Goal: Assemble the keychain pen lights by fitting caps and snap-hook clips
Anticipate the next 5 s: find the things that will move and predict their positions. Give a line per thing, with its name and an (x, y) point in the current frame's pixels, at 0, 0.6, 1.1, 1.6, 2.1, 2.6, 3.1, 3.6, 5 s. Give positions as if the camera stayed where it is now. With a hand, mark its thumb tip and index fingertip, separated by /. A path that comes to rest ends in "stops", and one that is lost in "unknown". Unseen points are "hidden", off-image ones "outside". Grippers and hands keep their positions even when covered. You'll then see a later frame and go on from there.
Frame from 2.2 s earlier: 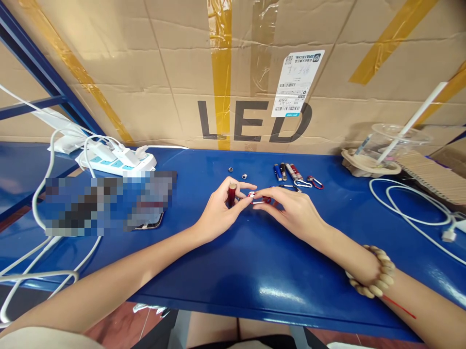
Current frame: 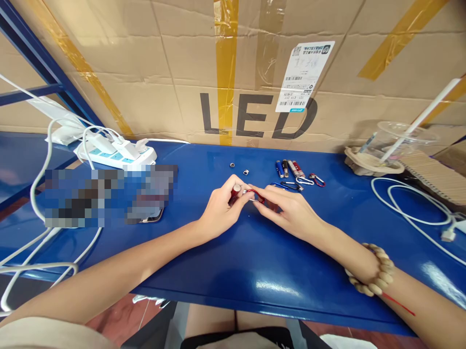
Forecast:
red pen light body: (234, 195) (239, 199) (236, 195) (236, 196) (241, 197) (243, 199) (242, 200) (238, 198) (240, 197)
red snap-hook clip: (258, 198) (259, 202) (260, 191) (256, 195) (258, 196) (259, 194) (265, 178) (265, 186) (256, 187)
small silver end cap: (248, 192) (252, 196) (250, 194) (252, 197) (255, 200) (258, 202) (259, 208) (253, 200) (256, 201)
left hand: (252, 191)/(239, 197) (254, 198)/(243, 202) (257, 197)/(241, 199) (261, 202)/(240, 199) (254, 198)/(244, 202) (259, 205)/(244, 203) (268, 214)/(246, 203) (259, 200)/(243, 200) (260, 196)/(246, 201)
right hand: (257, 204)/(246, 187) (257, 207)/(248, 198) (265, 197)/(252, 188) (262, 201)/(248, 191) (261, 200)/(250, 188) (262, 201)/(252, 193) (268, 187)/(259, 174) (268, 188)/(266, 183) (259, 203)/(250, 200)

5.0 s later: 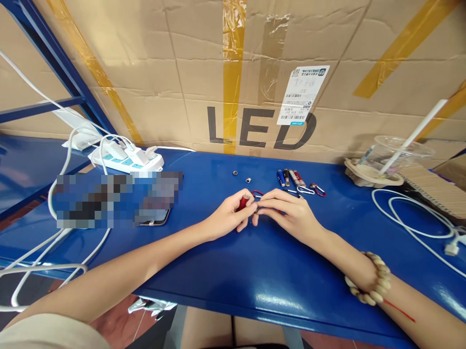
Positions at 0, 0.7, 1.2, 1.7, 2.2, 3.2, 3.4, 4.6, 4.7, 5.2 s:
red pen light body: (242, 204) (241, 200) (242, 202) (240, 201) (242, 202) (251, 209) (251, 211) (253, 210) (253, 211) (249, 210)
left hand: (262, 203)/(248, 208) (261, 198)/(246, 203) (262, 200)/(247, 205) (259, 200)/(246, 203) (259, 202)/(248, 205) (261, 212)/(266, 209) (258, 212)/(266, 209) (255, 214)/(262, 216) (255, 214)/(261, 216) (254, 211)/(264, 201)
right hand: (261, 210)/(253, 207) (261, 206)/(257, 200) (262, 207)/(260, 204) (261, 207)/(259, 202) (264, 202)/(262, 203) (259, 207)/(264, 203) (258, 210)/(264, 204) (263, 210)/(265, 217) stops

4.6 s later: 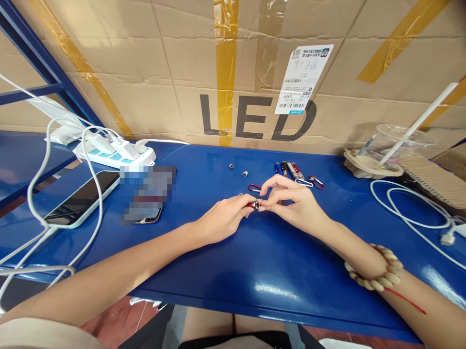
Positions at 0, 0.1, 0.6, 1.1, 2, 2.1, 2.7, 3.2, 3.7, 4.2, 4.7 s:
small silver end cap: (257, 206) (257, 205) (254, 205) (256, 202) (256, 196) (256, 198) (259, 204) (256, 207) stops
left hand: (251, 209)/(259, 210) (251, 209)/(258, 210) (250, 206)/(261, 195) (252, 205)/(256, 202) (249, 199)/(257, 195) (250, 200)/(257, 196) (255, 209)/(261, 199) (252, 209)/(259, 207) (255, 208)/(259, 204) (253, 206)/(255, 209) (252, 207)/(255, 210)
right hand: (260, 204)/(262, 212) (258, 205)/(261, 213) (254, 205)/(264, 213) (254, 202)/(263, 210) (258, 199)/(255, 194) (258, 200)/(255, 196) (258, 204)/(262, 209) (253, 211)/(264, 213) (254, 207)/(260, 207) (255, 208)/(259, 207) (252, 213)/(261, 213)

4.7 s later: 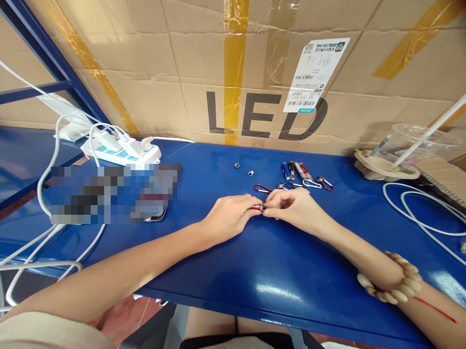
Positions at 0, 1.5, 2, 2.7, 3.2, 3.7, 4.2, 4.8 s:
right hand: (259, 214)/(268, 215) (271, 203)/(266, 212) (267, 205)/(269, 216) (259, 207)/(272, 216) (259, 205)/(269, 209) (262, 203)/(267, 202) (271, 200)/(264, 206) (264, 207)/(268, 214)

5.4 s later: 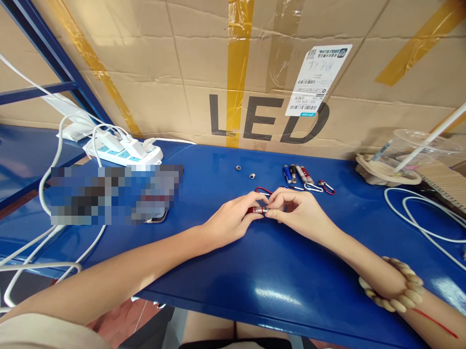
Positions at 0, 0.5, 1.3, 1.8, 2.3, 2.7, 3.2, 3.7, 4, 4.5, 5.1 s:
left hand: (261, 213)/(268, 206) (262, 208)/(268, 206) (262, 207)/(270, 204) (264, 208)/(268, 204) (263, 207)/(268, 206) (263, 208)/(272, 200) (262, 209)/(270, 209) (261, 209)/(267, 212) (264, 216)/(260, 219) (261, 212)/(259, 217) (262, 211)/(261, 213)
right hand: (261, 210)/(273, 216) (265, 207)/(268, 203) (270, 204)/(270, 203) (270, 199)/(272, 202) (266, 204)/(272, 205) (265, 207)/(273, 204) (262, 208)/(271, 204) (271, 206)/(272, 216) (266, 212)/(272, 223) (261, 214)/(273, 220) (261, 212)/(272, 218)

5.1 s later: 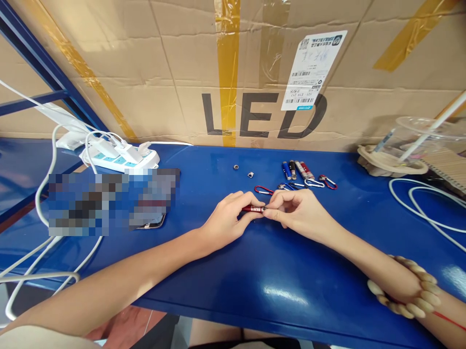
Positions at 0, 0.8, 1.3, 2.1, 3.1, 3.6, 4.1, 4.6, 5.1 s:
small silver end cap: (264, 209) (266, 208) (267, 215) (264, 205) (265, 212) (263, 209) (266, 206) (262, 200) (266, 207)
left hand: (261, 212)/(260, 213) (263, 213)/(269, 206) (263, 217)/(272, 216) (260, 208)/(267, 209) (261, 213)/(268, 221) (260, 210)/(266, 212) (262, 209)/(270, 208) (259, 203)/(265, 197) (260, 210)/(267, 210)
right hand: (258, 213)/(271, 218) (261, 211)/(273, 214) (259, 220)/(273, 216) (262, 209)/(266, 202) (265, 211)/(268, 220) (257, 215)/(275, 220) (263, 208)/(274, 208) (265, 203)/(266, 203) (265, 210)/(273, 211)

